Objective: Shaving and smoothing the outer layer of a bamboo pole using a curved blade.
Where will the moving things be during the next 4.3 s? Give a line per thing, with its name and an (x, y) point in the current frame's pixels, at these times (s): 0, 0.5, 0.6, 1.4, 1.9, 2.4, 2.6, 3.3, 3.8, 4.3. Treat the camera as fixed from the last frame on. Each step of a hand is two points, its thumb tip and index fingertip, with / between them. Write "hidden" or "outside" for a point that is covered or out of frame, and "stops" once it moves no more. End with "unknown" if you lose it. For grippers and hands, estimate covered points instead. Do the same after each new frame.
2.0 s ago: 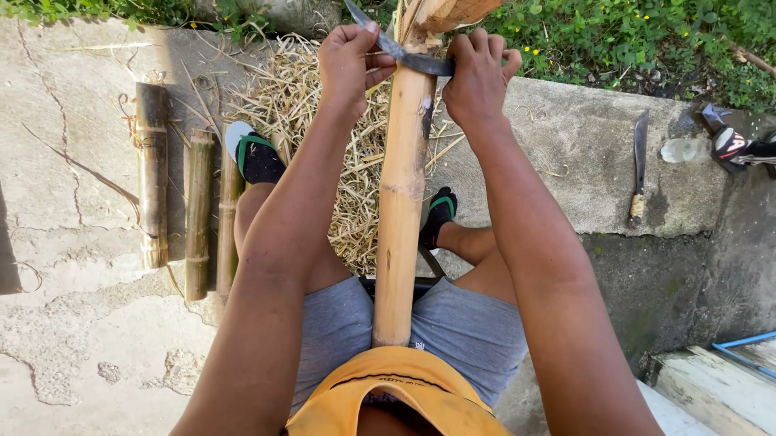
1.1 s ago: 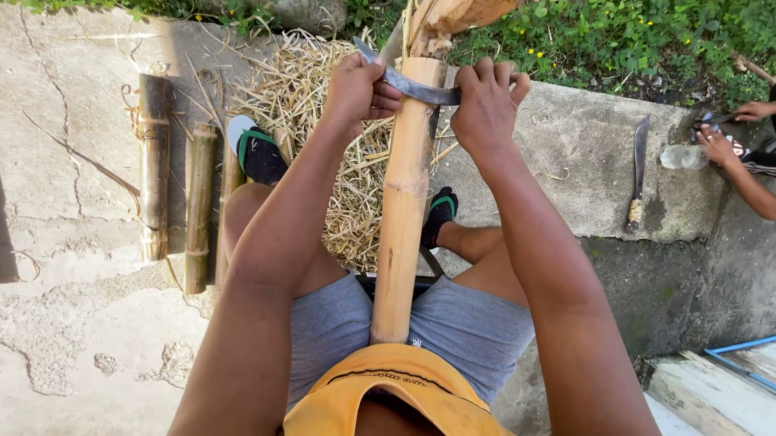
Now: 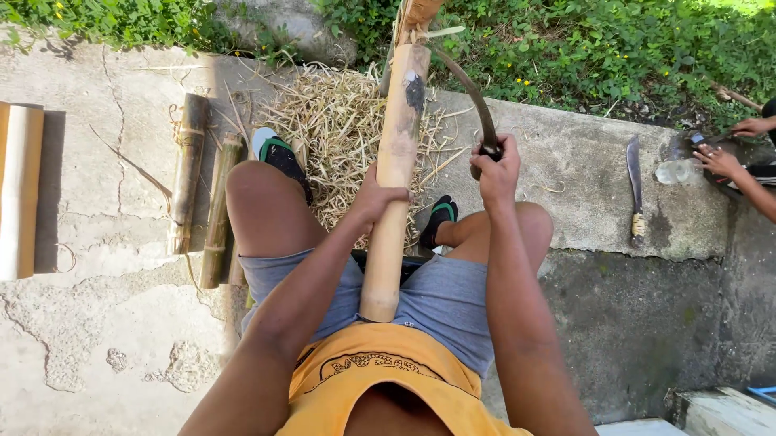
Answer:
curved metal blade with dark handle: (478, 99) (436, 100) (426, 88) (412, 33) (409, 84) (407, 141) (413, 86) (409, 78) (399, 156) (415, 48)
pale shaved bamboo pole: (393, 179) (393, 160) stops
left hand: (409, 196)/(383, 161) (401, 138)/(383, 100) (394, 91)/(391, 70) (386, 22)/(383, 22) (382, 73)/(382, 73) (379, 137)/(374, 140) (387, 77)/(383, 80) (382, 71)/(379, 74) (374, 150)/(368, 154) (389, 40)/(381, 44)
right hand: (477, 155)/(486, 141) (452, 116)/(452, 139) (440, 100)/(443, 123) (419, 41)/(433, 63) (419, 94)/(433, 112) (417, 150)/(430, 172) (423, 95)/(434, 118) (417, 84)/(433, 99) (411, 159)/(427, 177) (425, 60)/(434, 82)

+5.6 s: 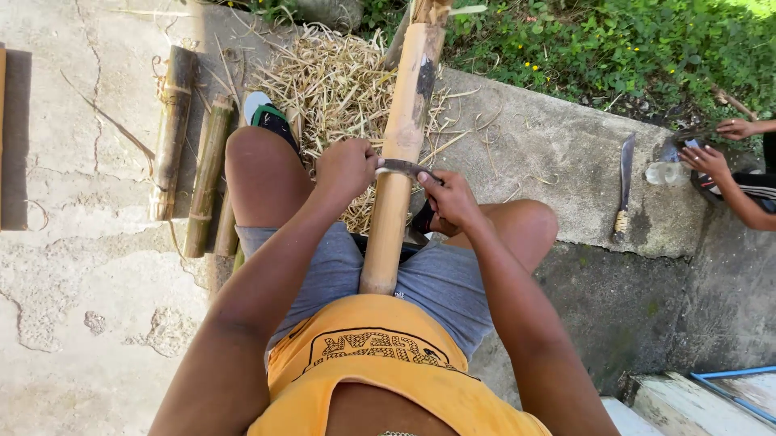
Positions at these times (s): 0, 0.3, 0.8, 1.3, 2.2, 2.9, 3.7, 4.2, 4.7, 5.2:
curved metal blade with dark handle: (406, 167) (431, 74) (437, 18) (432, 70) (432, 58) (435, 26) (416, 130) (433, 29) (422, 104) (428, 81)
left hand: (384, 151)/(374, 152) (406, 61)/(395, 66) (407, 8)/(397, 8) (401, 57)/(393, 62) (403, 44)/(394, 48) (400, 7)/(387, 16) (388, 118)/(377, 122) (399, 15)/(389, 19) (395, 90)/(387, 93) (403, 66)/(396, 69)
right hand: (424, 167)/(431, 189) (443, 84)/(448, 109) (448, 29)/(455, 53) (440, 81)/(449, 102) (442, 66)/(447, 89) (445, 36)/(447, 58) (427, 133)/(430, 152) (444, 37)/(448, 59) (429, 118)/(434, 138) (441, 93)/(442, 114)

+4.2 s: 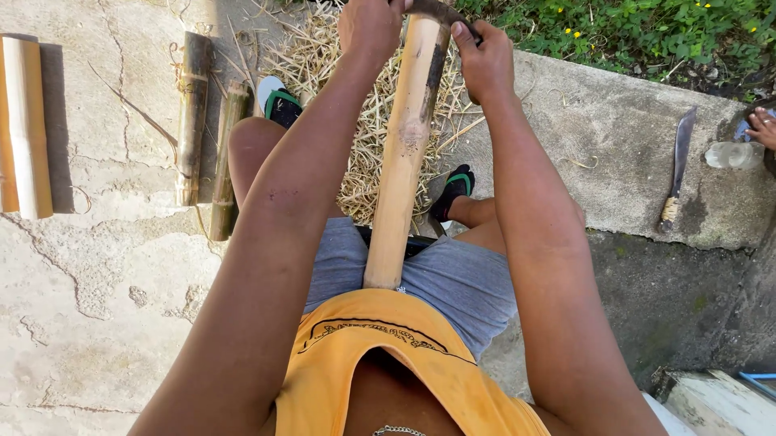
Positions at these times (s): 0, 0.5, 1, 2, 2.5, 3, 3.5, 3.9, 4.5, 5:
curved metal blade with dark handle: (441, 12) (429, 102) (437, 74) (449, 45) (437, 107) (425, 147) (440, 84) (443, 48) (446, 36) (454, 9)
left hand: outside/(393, 4) (397, 89)/(389, 92) (408, 60)/(400, 63) (417, 24)/(408, 27) (409, 88)/(397, 94) (396, 137)/(385, 139) (412, 54)/(408, 47) (414, 8)/(406, 26) outside/(415, 10) outside
right hand: (453, 23)/(460, 46) (437, 116)/(446, 136) (452, 87)/(454, 108) (458, 60)/(458, 84) (444, 119)/(444, 137) (442, 154)/(448, 172) (474, 103)/(472, 75) (481, 60)/(477, 45) (487, 41)/(480, 32) (495, 23)/(487, 13)

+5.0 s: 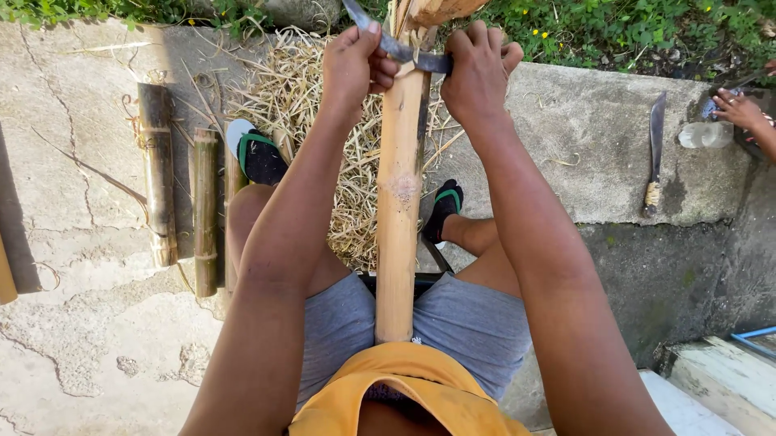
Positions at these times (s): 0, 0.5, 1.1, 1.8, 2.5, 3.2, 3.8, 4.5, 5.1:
curved metal blade with dark handle: (417, 59) (421, 64) (421, 71) (494, 120) (434, 110) (423, 44) (417, 102) (414, 177) (411, 85)
left hand: (373, 30)/(383, 55) (374, 27)/(386, 53) (376, 46)/(389, 67) (424, 230)/(377, 174) (389, 124)/(379, 92) (382, 30)/(379, 30) (377, 88)/(375, 87) (376, 170)/(371, 170) (367, 72)/(368, 77)
right hand: (460, 65)/(451, 57) (462, 65)/(454, 51) (469, 75)/(460, 57) (493, 167)/(505, 152) (454, 125)/(451, 150) (438, 57)/(448, 83) (432, 116)/(444, 133) (428, 194)/(436, 211) (428, 99)/(431, 118)

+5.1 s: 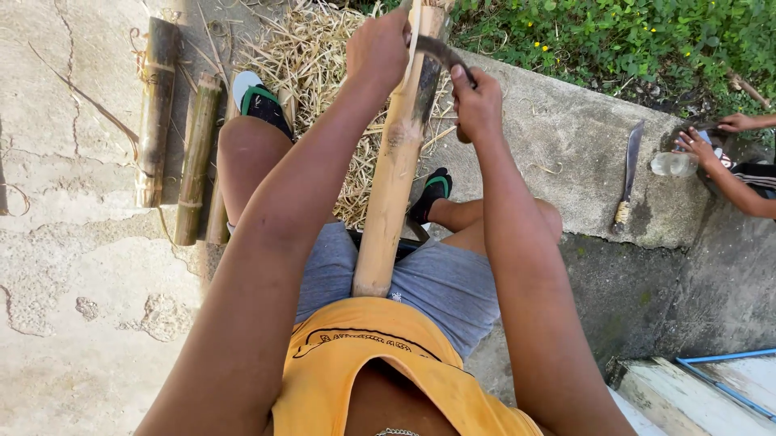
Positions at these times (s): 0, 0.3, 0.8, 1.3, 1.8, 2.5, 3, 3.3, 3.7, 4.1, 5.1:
curved metal blade with dark handle: (441, 52) (450, 17) (438, 74) (410, 163) (439, 54) (441, 65) (420, 149) (435, 96) (450, 30) (447, 27) (427, 133)
left hand: (403, 31)/(402, 37) outside/(401, 3) (401, 55)/(401, 58) (378, 151)/(375, 149) (405, 36)/(403, 37) (406, 47)/(402, 49) (389, 134)/(386, 135) (404, 78)/(400, 81) (411, 12)/(411, 12) (407, 10)/(407, 15) (392, 127)/(390, 122)
right hand: (455, 68)/(453, 90) (463, 32)/(460, 56) (449, 88)/(455, 107) (428, 164)/(434, 184) (453, 67)/(453, 91) (453, 79)/(454, 102) (435, 154)/(436, 175) (448, 108)/(446, 129) (463, 43)/(458, 63) (461, 47)/(455, 68) (435, 144)/(434, 162)

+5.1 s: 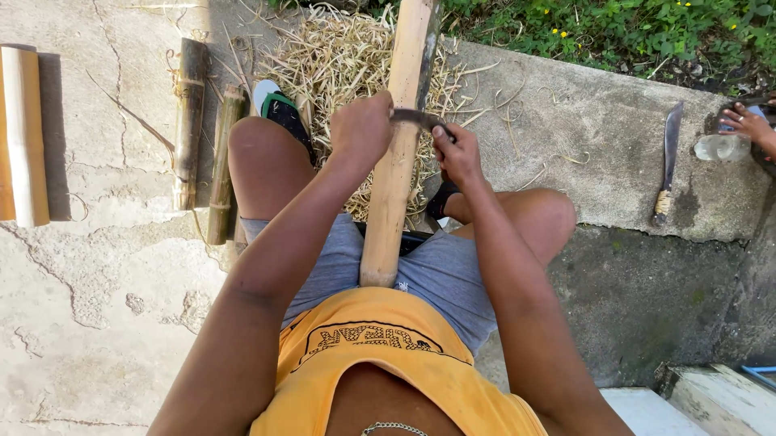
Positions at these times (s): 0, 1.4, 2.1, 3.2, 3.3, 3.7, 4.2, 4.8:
curved metal blade with dark handle: (423, 119) (433, 46) (410, 169) (430, 43) (429, 41) (438, 21) (435, 19) (438, 28)
left hand: (386, 114)/(384, 109) (397, 35)/(390, 27) (380, 159)/(372, 157) (404, 6)/(405, 27) outside/(407, 21) outside outside/(413, 2) outside/(413, 12)
right hand: (433, 129)/(436, 149) (445, 61)/(441, 82) (427, 168)/(430, 185) (463, 65)/(456, 46) (465, 55)/(458, 39) (468, 43)/(462, 22) (471, 32)/(463, 18) (479, 38)/(471, 25)

